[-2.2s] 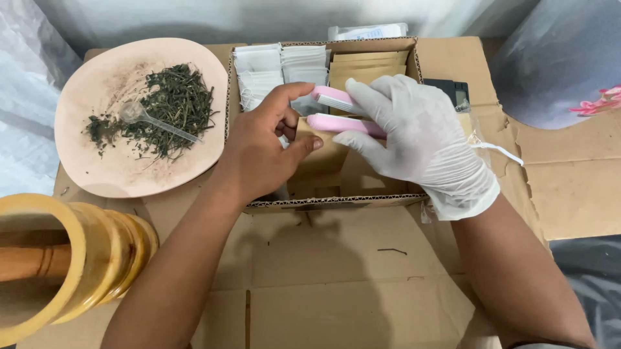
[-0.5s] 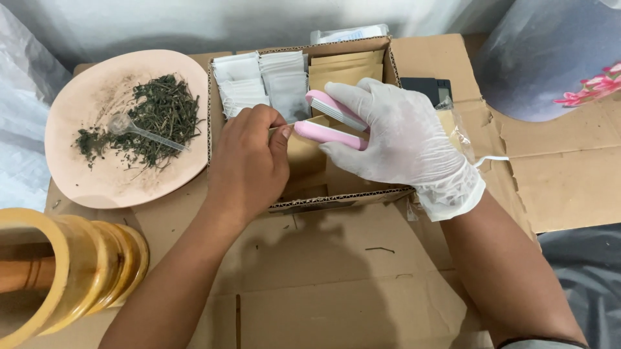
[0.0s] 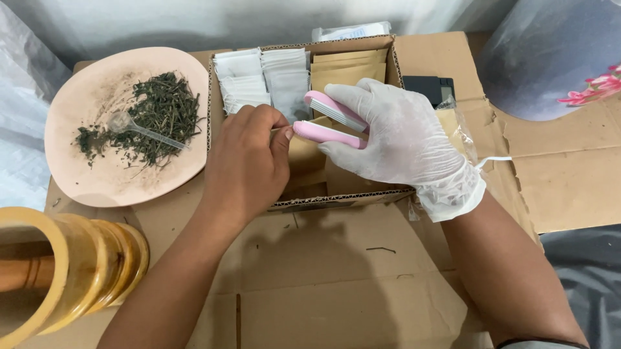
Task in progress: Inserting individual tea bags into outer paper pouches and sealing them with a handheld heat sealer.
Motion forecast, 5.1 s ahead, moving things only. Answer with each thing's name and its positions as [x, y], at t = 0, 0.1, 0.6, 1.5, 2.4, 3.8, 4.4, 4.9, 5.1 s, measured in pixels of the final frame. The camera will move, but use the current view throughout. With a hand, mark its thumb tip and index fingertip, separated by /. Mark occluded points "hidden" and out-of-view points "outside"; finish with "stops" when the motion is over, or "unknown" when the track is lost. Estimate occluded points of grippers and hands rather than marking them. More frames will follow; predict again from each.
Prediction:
pink handheld heat sealer: [346, 124] [347, 124] [352, 118] [380, 116] [378, 138] [370, 145] [397, 170] [376, 241] [357, 243]
filled brown paper pouch: [306, 153] [306, 154] [303, 156] [323, 165] [327, 180] [318, 170] [324, 170] stops
left hand: [286, 129]/[281, 130] [287, 133]/[283, 133] [306, 149]/[299, 138] [322, 159]/[314, 157] [334, 206]/[329, 164] [336, 187]/[329, 148] [346, 206]/[327, 131] [326, 207]/[337, 150] [316, 209]/[338, 148]
right hand: [332, 140]/[334, 110] [333, 141]/[333, 109] [311, 126]/[337, 113] [333, 117]/[367, 116] [330, 139]/[388, 147] [330, 154]/[386, 151] [358, 182]/[389, 163] [353, 248]/[367, 216] [340, 250]/[356, 224]

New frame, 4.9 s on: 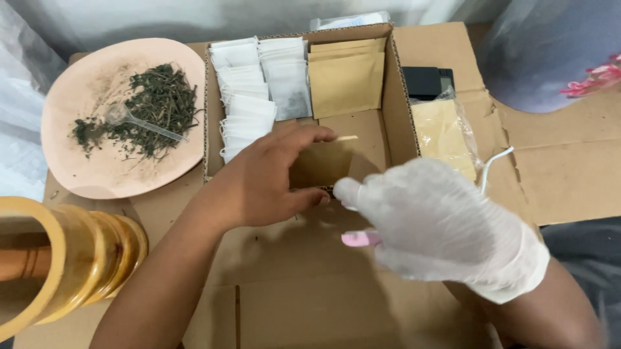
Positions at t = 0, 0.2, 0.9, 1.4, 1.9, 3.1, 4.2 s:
pink handheld heat sealer: [374, 233] [355, 235] [395, 225] [395, 225] [395, 225] [395, 225] [383, 240]
left hand: [323, 198]/[335, 141] [313, 200]/[335, 139] [308, 187]/[327, 154] [311, 186]/[326, 147] [318, 192]/[327, 149] [301, 163]/[300, 152] [311, 166]/[303, 167]
right hand: [351, 239]/[365, 207] [338, 242]/[354, 216] [363, 174]/[379, 169] [349, 167]/[367, 161] [356, 170]/[372, 162] [338, 155]/[338, 156] [342, 251]/[374, 237]

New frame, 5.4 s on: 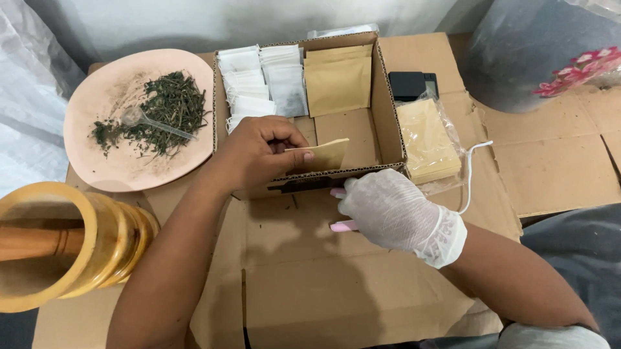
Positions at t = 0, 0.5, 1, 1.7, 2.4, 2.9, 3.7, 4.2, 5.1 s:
pink handheld heat sealer: [359, 217] [390, 217] stops
filled brown paper pouch: [319, 157] [319, 156] [317, 156] [317, 134] [335, 128] [338, 115] [337, 94] [338, 94] [339, 98]
left hand: [311, 156]/[308, 157] [311, 150]/[305, 152] [306, 147]/[308, 148] [289, 121]/[289, 122] [298, 131]/[299, 118] [311, 102]/[301, 112] [300, 81]/[298, 92] [305, 84]/[293, 86] [311, 90]/[293, 69]
right hand: [366, 218]/[357, 215] [346, 203]/[363, 204] [340, 155]/[338, 141] [329, 154]/[341, 146] [353, 115]/[345, 101] [353, 94]/[343, 89] [361, 81]/[347, 78] [367, 75]/[355, 78] [357, 80]/[349, 69]

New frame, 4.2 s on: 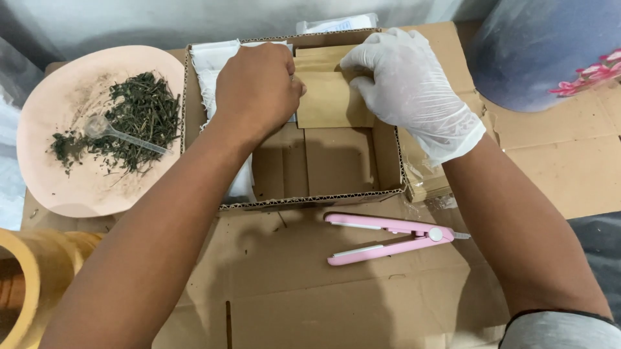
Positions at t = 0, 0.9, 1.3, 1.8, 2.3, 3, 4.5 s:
left hand: [293, 89]/[279, 93] [301, 97]/[280, 73] [273, 133]/[259, 105] [259, 128]/[261, 113] [370, 193]/[362, 158] [439, 194]/[431, 200] [422, 185]/[418, 188]
right hand: [366, 79]/[352, 82] [355, 84]/[345, 71] [324, 112]/[327, 97] [304, 136]/[295, 117] [374, 155]/[372, 142] [459, 189]/[456, 182] [433, 194]/[436, 192]

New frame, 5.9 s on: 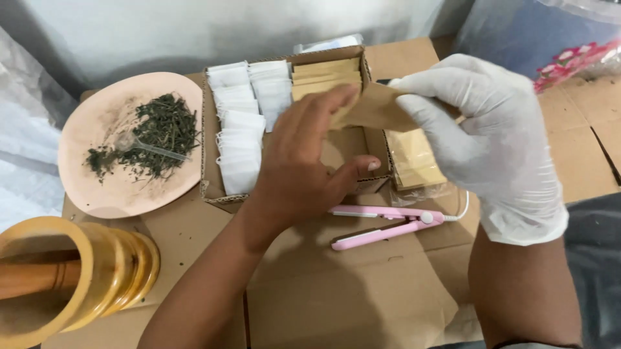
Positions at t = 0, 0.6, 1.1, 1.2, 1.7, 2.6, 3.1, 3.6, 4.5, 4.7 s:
empty brown paper pouch: [380, 110] [318, 148] [322, 139] [322, 140] [314, 148] [313, 157] [313, 159] [306, 155] [301, 149] [303, 148]
left hand: [379, 163]/[356, 92] [310, 153]/[314, 131] [306, 148]/[302, 126] [303, 150]/[304, 128] [314, 161]/[312, 120] [316, 156]/[306, 137] [318, 160]/[300, 146] [315, 151]/[296, 140] [310, 151]/[297, 137] [308, 156]/[300, 137]
right hand: [403, 94]/[396, 84] [328, 122]/[314, 99] [330, 118]/[322, 104] [329, 122]/[321, 108] [323, 136]/[316, 112] [323, 142]/[317, 128] [319, 143]/[318, 125] [316, 145]/[306, 129] [315, 151]/[313, 138] [316, 152]/[319, 145]

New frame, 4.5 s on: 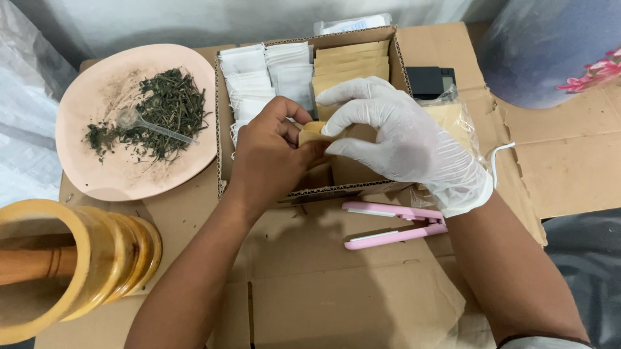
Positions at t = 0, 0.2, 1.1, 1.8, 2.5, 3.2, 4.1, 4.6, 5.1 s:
empty brown paper pouch: [314, 142] [316, 141] [330, 131] [333, 131] [347, 138] [345, 132] [332, 131] [333, 117] [329, 117]
left hand: [323, 144]/[309, 128] [320, 150]/[313, 128] [317, 147]/[330, 136] [314, 139]/[333, 139] [315, 146]/[341, 140] [327, 139]/[345, 122] [332, 174]/[328, 112] [345, 171]/[309, 79] [350, 166]/[306, 77]
right hand: [330, 145]/[329, 131] [330, 145]/[333, 138] [341, 133]/[357, 143] [338, 137]/[358, 152] [363, 169]/[383, 166] [353, 149]/[339, 145] [321, 151]/[336, 144] [320, 125]/[359, 138] [318, 125]/[342, 136]

